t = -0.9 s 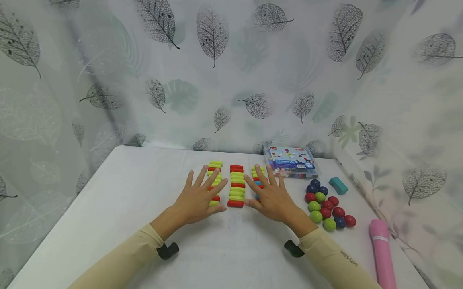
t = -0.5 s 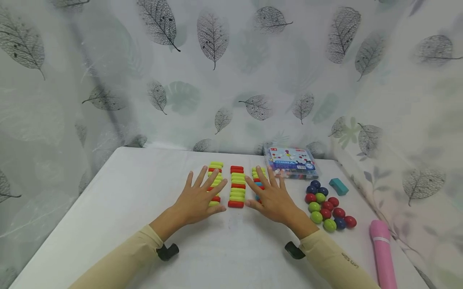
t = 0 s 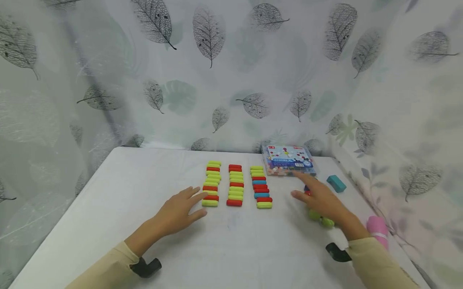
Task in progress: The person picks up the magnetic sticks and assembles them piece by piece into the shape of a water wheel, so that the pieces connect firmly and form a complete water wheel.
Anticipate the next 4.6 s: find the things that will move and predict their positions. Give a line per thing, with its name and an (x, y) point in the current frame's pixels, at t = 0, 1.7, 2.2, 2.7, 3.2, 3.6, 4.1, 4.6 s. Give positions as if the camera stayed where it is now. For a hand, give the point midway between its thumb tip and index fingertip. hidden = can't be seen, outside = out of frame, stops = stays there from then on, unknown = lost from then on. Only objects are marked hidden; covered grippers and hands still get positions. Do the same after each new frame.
red magnetic ball: hidden (326, 196) (237, 227) (236, 232) (234, 232) (228, 230) stops
yellow magnetic stick: (210, 203) (210, 203) (210, 204) (213, 222) (220, 231) (214, 229) stops
yellow magnetic stick: (264, 205) (264, 205) (264, 205) (264, 205) (264, 205) (264, 205) (263, 207) (245, 229)
left hand: (209, 204) (193, 212) (208, 206) (212, 222) (218, 233) stops
right hand: (294, 182) (321, 198) (239, 227) (237, 232) (243, 223) (271, 206) (268, 211) (250, 232)

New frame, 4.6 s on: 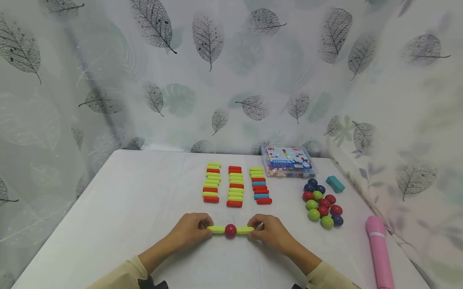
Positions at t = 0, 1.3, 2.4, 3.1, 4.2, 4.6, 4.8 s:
yellow magnetic stick: (216, 230) (217, 226) (218, 225) (218, 225) (221, 226) (217, 238) (221, 244)
yellow magnetic stick: (245, 230) (245, 236) (245, 238) (244, 239) (246, 243) (243, 227) (239, 222)
red magnetic stick: (264, 201) (263, 203) (243, 225) (243, 226) (245, 230) (234, 220) (228, 220)
red magnetic stick: (234, 204) (234, 204) (234, 204) (234, 205) (235, 220) (221, 223) (218, 229)
left hand: (215, 232) (217, 227) (217, 225) (217, 225) (220, 224) (215, 243) (219, 253)
right hand: (249, 233) (268, 207) (247, 213) (241, 208) (238, 210) (276, 199) (296, 197)

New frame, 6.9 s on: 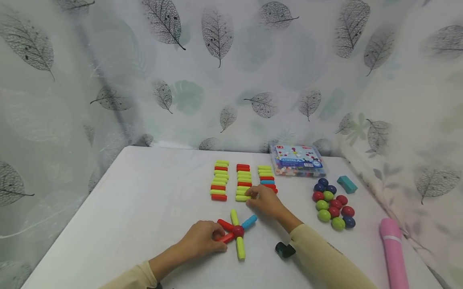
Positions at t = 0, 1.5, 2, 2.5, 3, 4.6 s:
yellow magnetic stick: (242, 198) (252, 234) stops
green magnetic ball: (338, 224) (338, 224) (338, 222) (338, 221) (274, 211) (253, 210)
left hand: (228, 244) (228, 245) (228, 245) (229, 245) (229, 244) (225, 227)
right hand: (248, 201) (338, 211) (344, 223) (343, 221) (279, 210) (355, 218)

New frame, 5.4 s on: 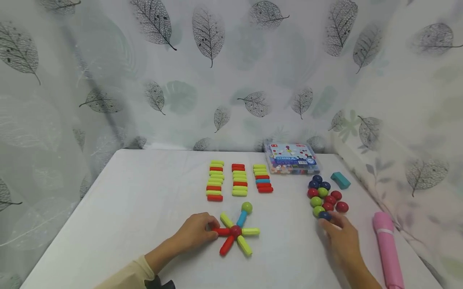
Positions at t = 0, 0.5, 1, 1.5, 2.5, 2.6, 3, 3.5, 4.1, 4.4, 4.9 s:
red magnetic ball: (236, 231) (236, 231) (238, 234) (239, 233) (238, 233) (239, 234) (239, 234) (239, 234) (242, 237) stops
yellow magnetic stick: (245, 246) (247, 242) (252, 241) (253, 240) (253, 233) (254, 232) (253, 230) (253, 230) (249, 226) stops
yellow magnetic stick: (226, 221) (224, 224) (225, 228) (226, 230) (224, 237) (225, 237) (226, 240) (224, 240) (234, 253) (239, 255) (240, 255)
red magnetic stick: (223, 232) (223, 236) (226, 241) (226, 243) (230, 249) (231, 249) (233, 251) (234, 251) (247, 255) (253, 253) (253, 253)
red magnetic stick: (227, 246) (231, 248) (237, 251) (240, 251) (246, 249) (247, 249) (248, 248) (249, 248) (257, 243) stops
light blue magnetic stick: (242, 219) (238, 218) (236, 219) (236, 220) (231, 221) (230, 222) (229, 223) (229, 223) (226, 235) (228, 239) (229, 239)
yellow magnetic stick: (250, 232) (249, 228) (250, 226) (250, 225) (244, 220) (243, 221) (242, 220) (242, 220) (235, 224) stops
green magnetic ball: (247, 208) (240, 205) (235, 206) (233, 207) (224, 209) (223, 210) (221, 211) (221, 212) (212, 230) (213, 237) (213, 238)
dark blue magnetic ball: (324, 217) (263, 222) (261, 217) (260, 216) (249, 209) (248, 208) (245, 208) (244, 208) (230, 211) (226, 214) (226, 214)
green magnetic ball: (318, 211) (318, 211) (318, 211) (308, 213) (290, 216) (276, 224) (266, 226) (265, 226) (256, 215) (252, 212) (251, 212)
red magnetic ball: (328, 207) (328, 207) (328, 207) (328, 207) (328, 207) (328, 207) (328, 207) (331, 212) (328, 212) (298, 214) (274, 237)
left hand: (221, 234) (221, 240) (225, 247) (223, 233) (225, 240) (225, 240) (226, 242) (226, 214) (218, 231) (219, 237) (219, 238)
right hand: (324, 215) (265, 221) (264, 217) unknown

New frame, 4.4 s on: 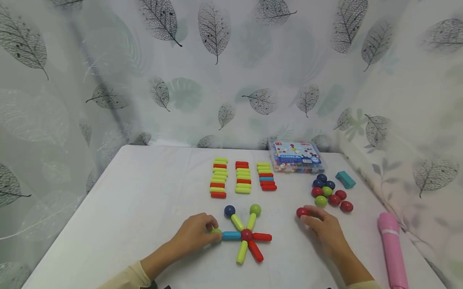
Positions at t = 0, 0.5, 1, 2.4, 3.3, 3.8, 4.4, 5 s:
red magnetic ball: (302, 213) (277, 235) (279, 241) (276, 231) stops
left hand: (222, 234) (222, 235) (222, 235) (251, 235) (262, 234) (260, 220) (228, 223) (225, 232)
right hand: (304, 212) (279, 233) (280, 241) (277, 231) (277, 228) (277, 227) (293, 210) (283, 193)

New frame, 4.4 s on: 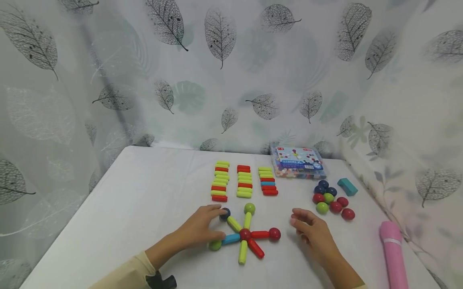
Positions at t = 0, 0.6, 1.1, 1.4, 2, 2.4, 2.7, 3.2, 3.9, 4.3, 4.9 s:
yellow magnetic stick: (247, 221) (247, 221) (247, 221) (247, 221) (235, 224) stops
yellow magnetic stick: (243, 252) (243, 252) (243, 252) (243, 253) (259, 246) stops
red magnetic stick: (255, 248) (255, 248) (255, 248) (255, 249) (260, 233) stops
red magnetic stick: (260, 234) (260, 234) (260, 234) (260, 235) (251, 221) stops
light blue magnetic stick: (231, 238) (231, 238) (231, 238) (231, 239) (242, 249) stops
yellow magnetic stick: (234, 224) (234, 224) (234, 224) (234, 225) (233, 239) stops
green magnetic ball: (215, 244) (214, 242) (215, 243) (215, 243) (237, 268) stops
dark blue magnetic ball: (225, 214) (222, 215) (223, 215) (223, 215) (218, 245) stops
green magnetic ball: (250, 209) (250, 209) (250, 209) (249, 210) (224, 215) stops
red magnetic ball: (274, 234) (274, 234) (274, 234) (274, 234) (256, 210) stops
green magnetic ball: (322, 208) (322, 208) (322, 208) (322, 208) (322, 208) (322, 208) (321, 207) (288, 224) (274, 226) stops
left hand: (229, 225) (225, 234) (226, 222) (225, 218) (219, 245) (222, 233) (227, 221) (228, 227) stops
right hand: (294, 215) (284, 197) (294, 216) (277, 234) (258, 211) (285, 199) (326, 204) (291, 222) (275, 226) (272, 227) (266, 232)

